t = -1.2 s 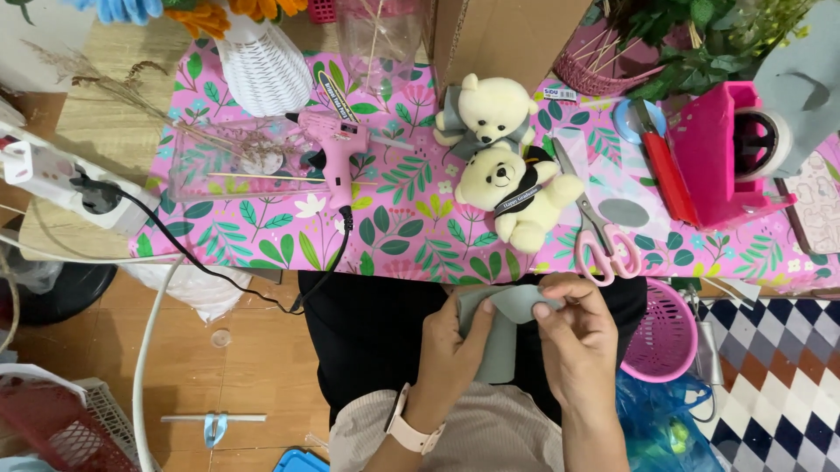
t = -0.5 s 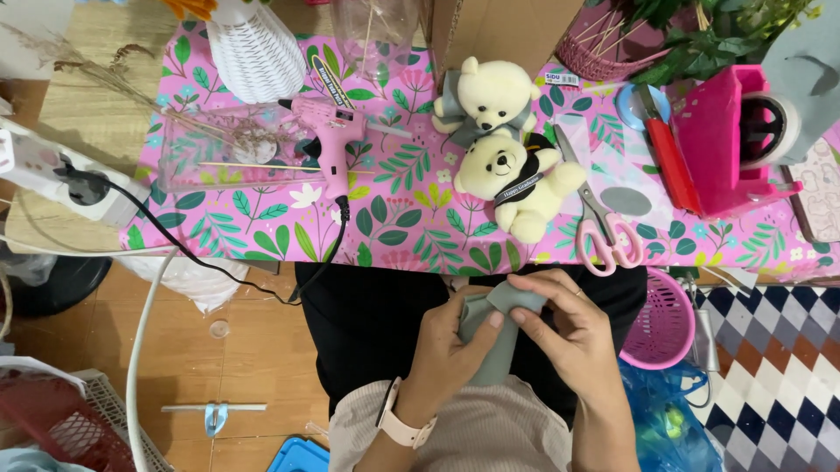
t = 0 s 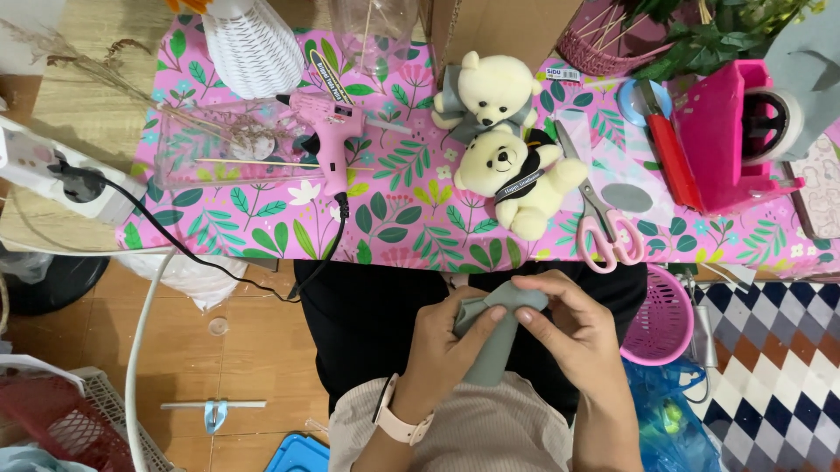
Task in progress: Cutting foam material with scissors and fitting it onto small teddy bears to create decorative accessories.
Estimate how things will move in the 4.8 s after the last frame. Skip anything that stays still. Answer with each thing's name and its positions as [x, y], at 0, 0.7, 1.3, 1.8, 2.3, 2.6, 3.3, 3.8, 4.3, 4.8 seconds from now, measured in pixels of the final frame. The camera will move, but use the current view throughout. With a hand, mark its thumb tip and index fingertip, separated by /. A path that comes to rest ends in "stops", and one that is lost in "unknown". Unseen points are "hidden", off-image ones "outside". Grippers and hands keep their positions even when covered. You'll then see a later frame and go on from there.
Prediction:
large folded gray foam piece: [487, 342] [479, 326] [478, 327] [489, 351] [489, 357] [481, 344] [486, 338] [482, 329] [489, 334] [490, 325]
small gray foam piece: [517, 296] [532, 298] [528, 304] [533, 287] [513, 283] [521, 286] [523, 290] [525, 292] [528, 300] [514, 289]
left hand: [500, 312]/[497, 310] [479, 294]/[480, 291] [473, 292]/[490, 286] [491, 314]/[511, 303] [496, 329]/[513, 319] [487, 311]/[508, 302] [486, 307]/[504, 295] [483, 298]/[502, 283] [490, 300]/[505, 291] [497, 302]/[503, 278]
right hand: [519, 314]/[513, 284] [533, 302]/[533, 287] [547, 301]/[534, 284] [532, 287]/[547, 283] [506, 305]/[516, 278] [534, 293]/[524, 284] [529, 297]/[533, 274] [540, 285]/[542, 284] [536, 296]/[536, 285] [523, 296]/[522, 275]

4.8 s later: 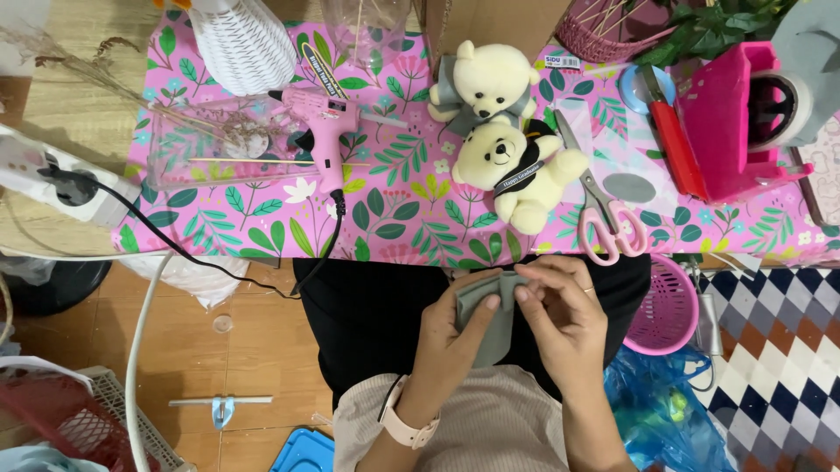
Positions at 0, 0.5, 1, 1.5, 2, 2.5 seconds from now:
large folded gray foam piece: [488, 321] [483, 315] [478, 316] [481, 323] [468, 317] [468, 315]
left hand: [494, 298]/[500, 273] [488, 297]/[480, 292] [486, 296]/[478, 283] [488, 296]/[491, 277] [499, 306]/[496, 295] [497, 306]/[490, 288]
right hand: [521, 291]/[520, 270] [517, 302]/[523, 297] [545, 292]/[531, 298] [518, 302]/[512, 279] [510, 308]/[505, 273] [504, 307]/[496, 275]

